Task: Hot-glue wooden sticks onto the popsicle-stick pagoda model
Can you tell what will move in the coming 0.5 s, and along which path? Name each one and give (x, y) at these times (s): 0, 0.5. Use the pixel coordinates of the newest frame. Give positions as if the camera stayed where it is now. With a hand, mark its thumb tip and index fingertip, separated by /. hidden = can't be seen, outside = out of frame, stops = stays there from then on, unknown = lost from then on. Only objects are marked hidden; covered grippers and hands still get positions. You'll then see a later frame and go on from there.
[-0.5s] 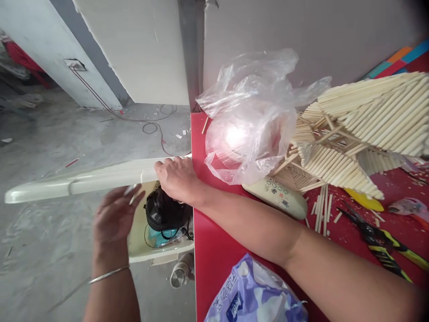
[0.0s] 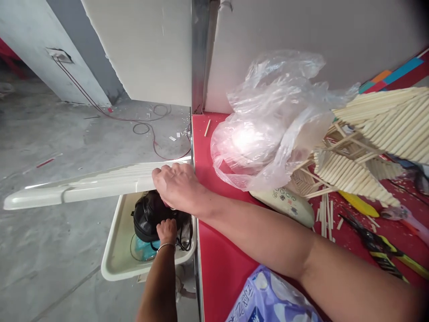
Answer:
black bag: (154, 216) (156, 228)
left hand: (175, 223)/(176, 225) (182, 240)/(185, 236)

